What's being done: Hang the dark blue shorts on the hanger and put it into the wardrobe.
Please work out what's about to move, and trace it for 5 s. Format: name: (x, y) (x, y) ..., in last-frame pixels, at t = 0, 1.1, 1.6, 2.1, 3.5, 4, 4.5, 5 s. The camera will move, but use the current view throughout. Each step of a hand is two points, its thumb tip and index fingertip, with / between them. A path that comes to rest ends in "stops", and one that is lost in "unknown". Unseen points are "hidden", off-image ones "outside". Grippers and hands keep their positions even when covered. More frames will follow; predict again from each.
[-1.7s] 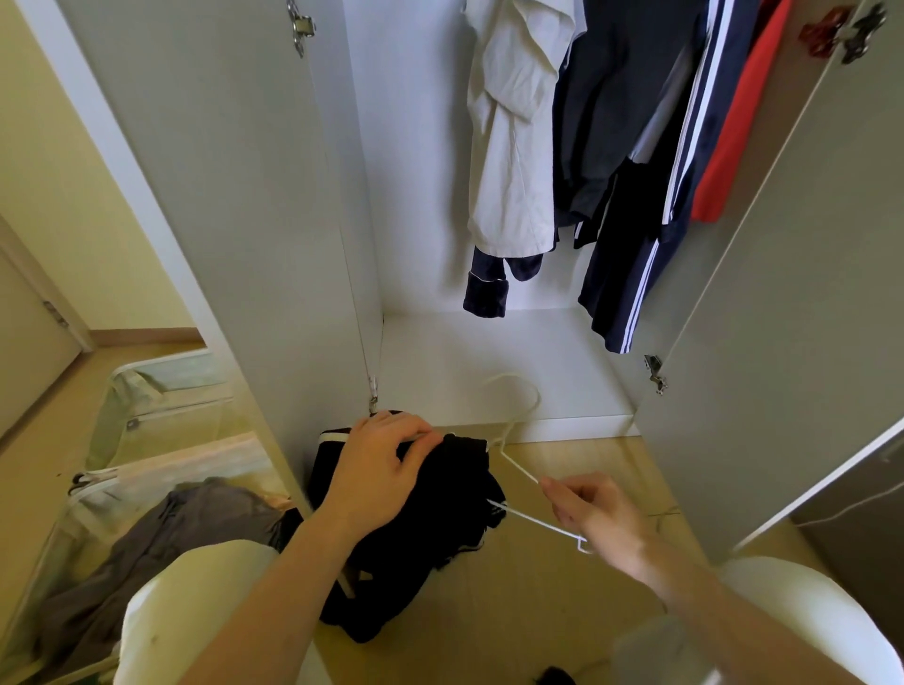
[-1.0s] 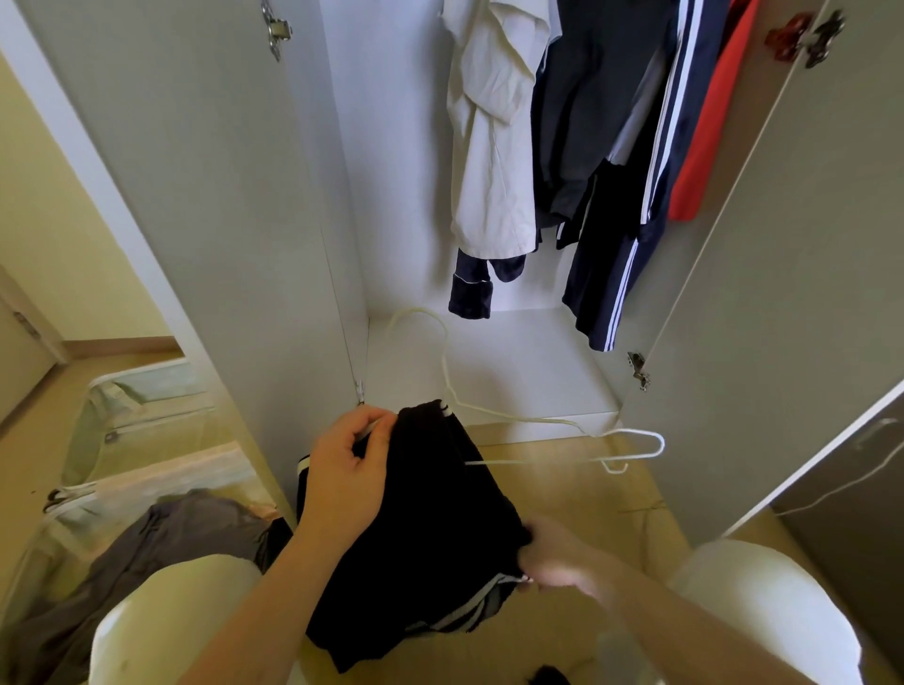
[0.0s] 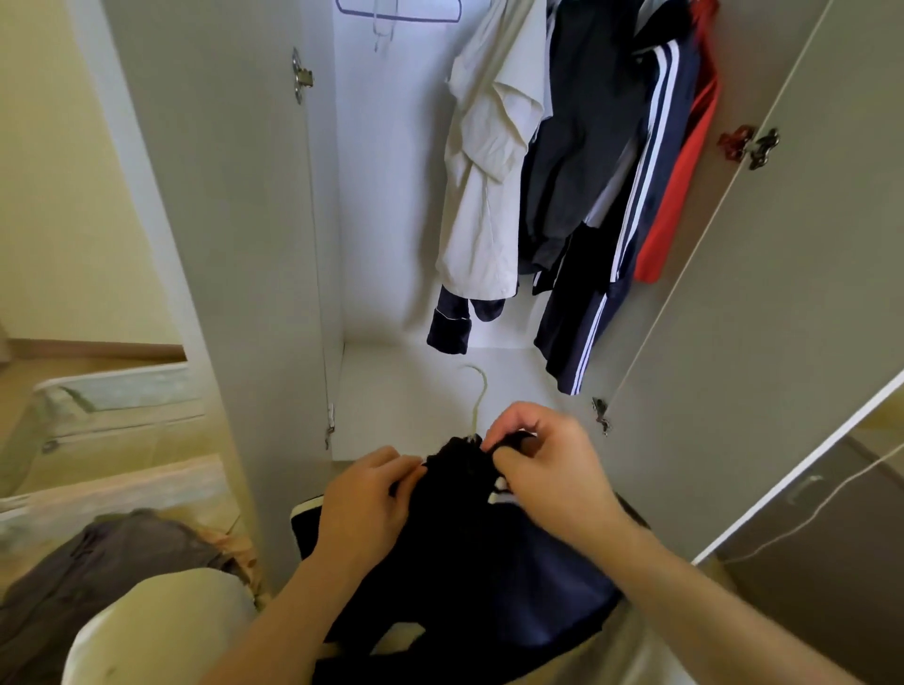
dark blue shorts with white stripes: (466, 572) (466, 477) (553, 457) (615, 271) outside outside outside (485, 17)
white hanger: (477, 417) (476, 336) (519, 255) hidden outside outside outside outside
left hand: (421, 466)/(427, 466) (405, 399)/(422, 406) (500, 344)/(492, 370) (530, 204)/(501, 222) outside outside outside outside
right hand: (507, 454)/(486, 449) (582, 398)/(592, 420) (631, 366)/(668, 397) (664, 267)/(693, 299) outside outside outside outside

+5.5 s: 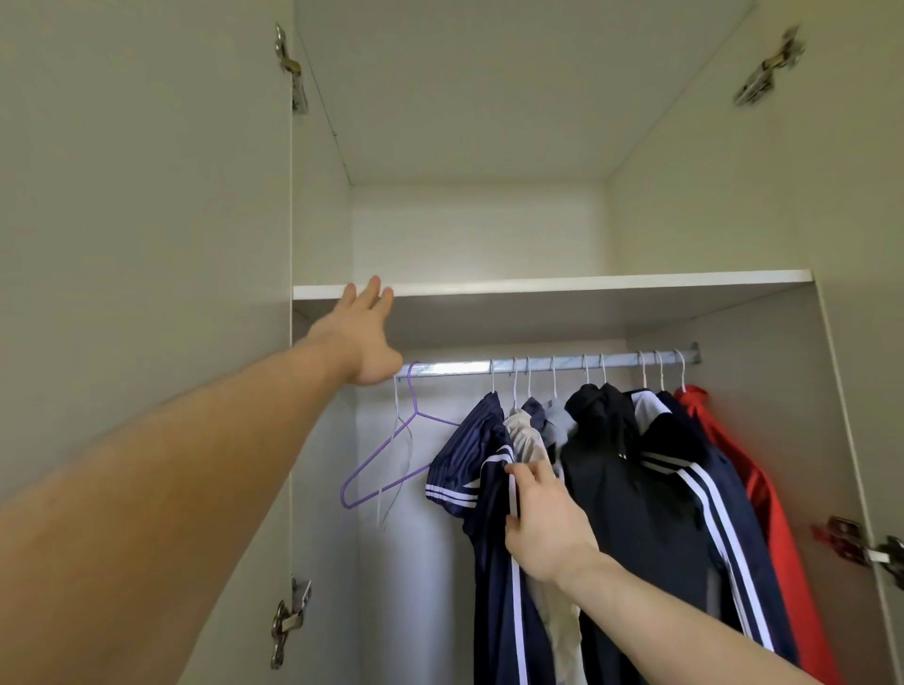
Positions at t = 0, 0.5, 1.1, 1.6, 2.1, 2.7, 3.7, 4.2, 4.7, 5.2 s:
purple hanger: (405, 449) (405, 449) (405, 449) (427, 443) (424, 441) (411, 439) (411, 448) (419, 447) (424, 440) (429, 440)
left hand: (382, 357)/(386, 287) (398, 521)/(357, 477) (362, 501)/(370, 456) (420, 477)/(428, 490) (485, 473)/(456, 491) (453, 488)/(438, 466) (357, 478)/(351, 474) (422, 475)/(414, 496) (485, 473)/(448, 475) (492, 425)/(498, 456)
right hand: (514, 513)/(507, 462) (516, 534)/(506, 487) (508, 551)/(499, 515) (515, 558)/(500, 522) (553, 559)/(528, 525) (536, 568)/(512, 535) (532, 564)/(512, 533) (498, 564)/(478, 537) (529, 563)/(508, 535) (541, 571)/(524, 548)

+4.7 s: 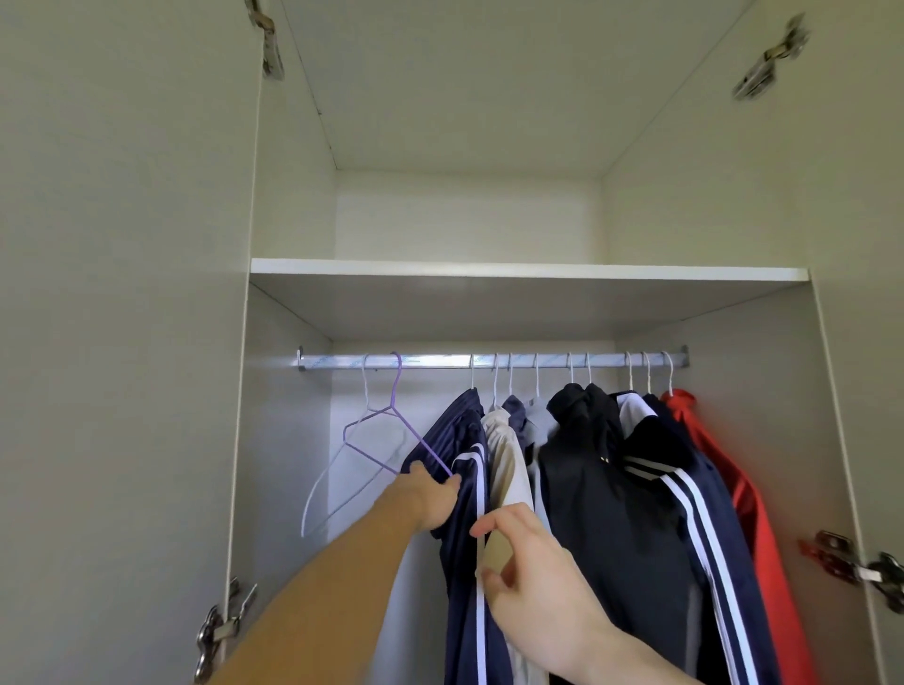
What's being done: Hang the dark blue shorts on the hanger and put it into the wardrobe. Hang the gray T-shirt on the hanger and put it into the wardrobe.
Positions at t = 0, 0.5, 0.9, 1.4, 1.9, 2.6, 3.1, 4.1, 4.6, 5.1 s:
purple hanger: (394, 435) (400, 435) (412, 411) (424, 400) (469, 662) hidden hidden hidden outside hidden
left hand: (455, 472)/(417, 473) (466, 420)/(470, 453) (448, 421)/(457, 433) (435, 436)/(451, 458) outside unknown
right hand: (494, 572)/(473, 539) (508, 581)/(489, 555) (518, 571)/(501, 544) (567, 567)/(545, 533) outside unknown

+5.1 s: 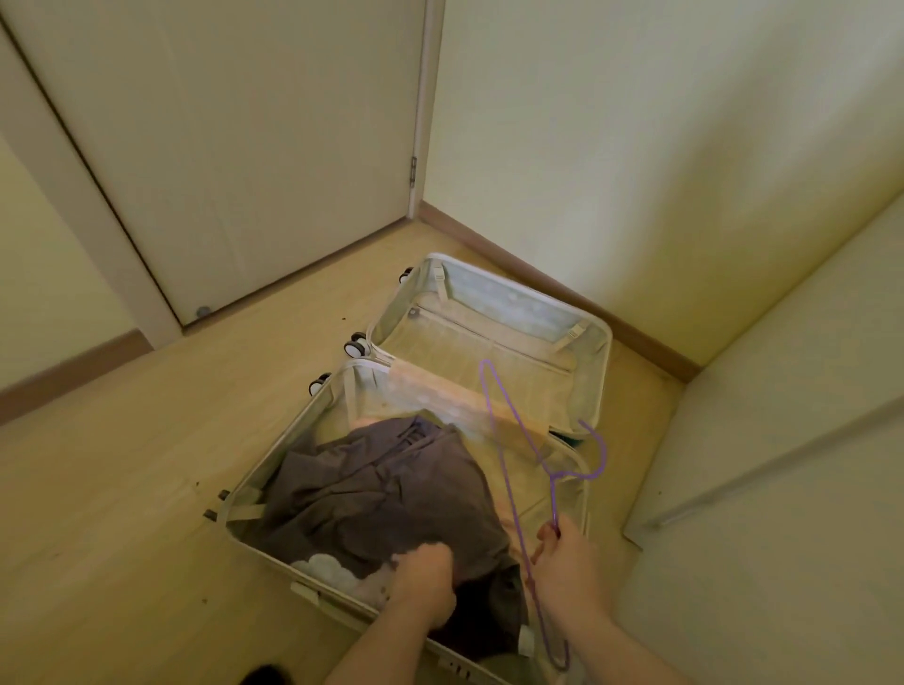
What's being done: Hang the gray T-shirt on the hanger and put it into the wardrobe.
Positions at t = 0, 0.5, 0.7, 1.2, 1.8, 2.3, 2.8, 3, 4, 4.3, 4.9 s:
purple hanger: (537, 494) (583, 454) (591, 472) hidden hidden hidden hidden hidden hidden hidden hidden
gray printed T-shirt: (388, 508) (423, 464) (438, 430) hidden hidden hidden outside outside outside outside outside
left hand: (440, 589)/(444, 578) (429, 332)/(452, 338) (537, 32)/(607, 77) unknown
right hand: (549, 533)/(538, 540) (568, 525)/(547, 535) (627, 600)/(581, 598) unknown

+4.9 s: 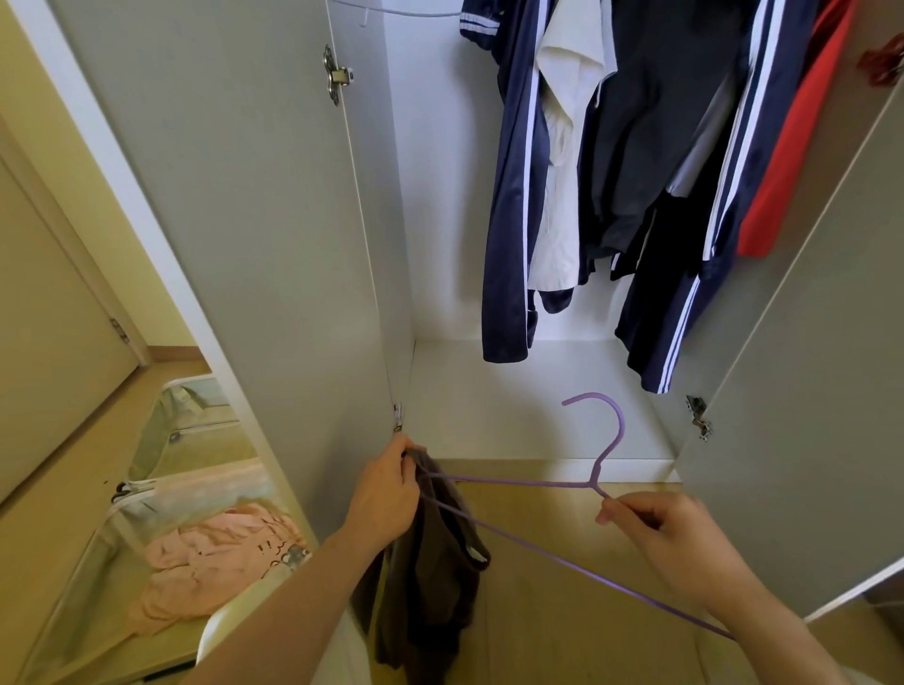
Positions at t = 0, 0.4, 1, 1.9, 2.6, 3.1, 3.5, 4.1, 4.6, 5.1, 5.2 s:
purple hanger: (572, 508) (570, 516) (524, 518) (612, 410) (606, 400) (591, 363) (579, 352) (553, 375) (510, 286) (632, 235) (633, 209)
gray printed T-shirt: (431, 572) (430, 572) (452, 565) (460, 570) (503, 541) (519, 521) (542, 516) (545, 531) (579, 506) (597, 529) (587, 505)
left hand: (412, 455)/(424, 460) (415, 456)/(425, 464) (493, 490)/(501, 459) (533, 380)/(507, 425) (505, 374)/(453, 420) (480, 366)/(472, 390) (479, 376)/(461, 405) (501, 367)/(475, 409) (491, 341)/(478, 390) (615, 272)/(597, 355) (631, 280)/(573, 339)
right hand: (607, 502)/(600, 530) (601, 509)/(598, 538) (536, 516)/(548, 557) (497, 557)/(492, 499) (675, 481)/(681, 491) (727, 445)/(761, 445) (763, 430)/(823, 390) (723, 385)/(708, 394) (614, 291)/(589, 279) (556, 421)/(601, 379) (597, 432)/(650, 403)

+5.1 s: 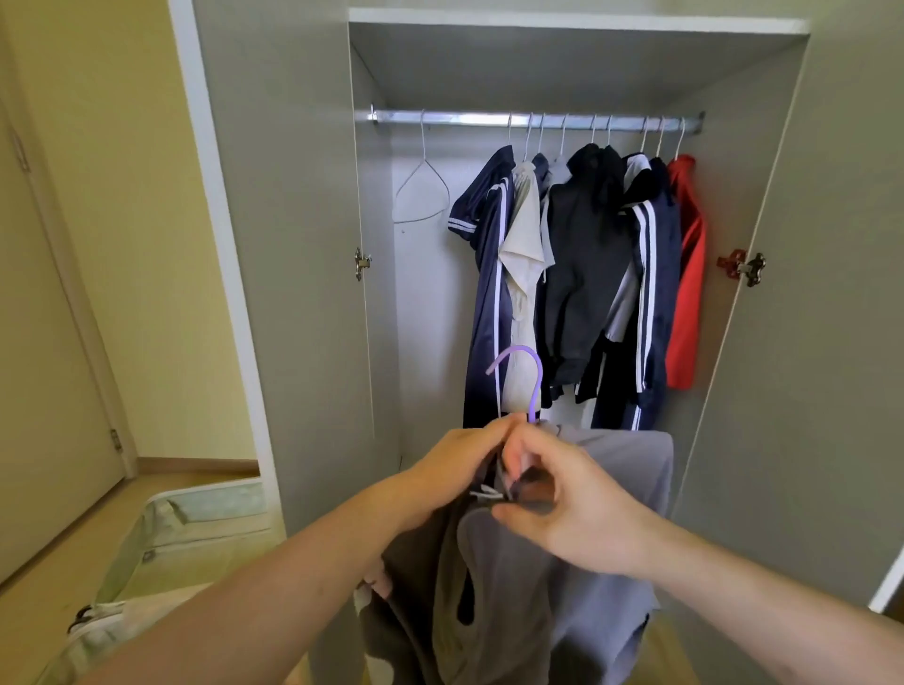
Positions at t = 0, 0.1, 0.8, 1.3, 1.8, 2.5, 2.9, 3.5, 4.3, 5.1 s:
purple hanger: (534, 395) (534, 381) (537, 228) (548, 108) (457, 119) (485, 99) (485, 136) stops
gray printed T-shirt: (523, 579) (516, 565) (588, 398) (551, 295) (483, 272) (463, 225) (460, 251) (468, 242) (463, 247) (463, 247)
white hanger: (421, 194) (421, 194) (421, 194) (421, 194) (421, 194) (421, 194) (421, 194) (421, 194) (432, 162) (451, 367)
left hand: (528, 414)/(527, 465) (539, 419)/(514, 454) (520, 273)/(522, 290) (553, 173)/(536, 217) (462, 170)/(456, 183) (470, 140)/(462, 147) (471, 173)/(464, 175) (473, 171)/(468, 190) (421, 149)/(420, 169) (373, 358)/(378, 394)
right hand: (496, 505)/(518, 478) (520, 513)/(542, 491) (669, 302)/(699, 345) (593, 216)/(565, 234) (506, 182)/(493, 191) (541, 220)/(538, 217) (534, 249)/(533, 249) (519, 255)/(516, 256) (522, 244)/(520, 244) (445, 341)/(438, 378)

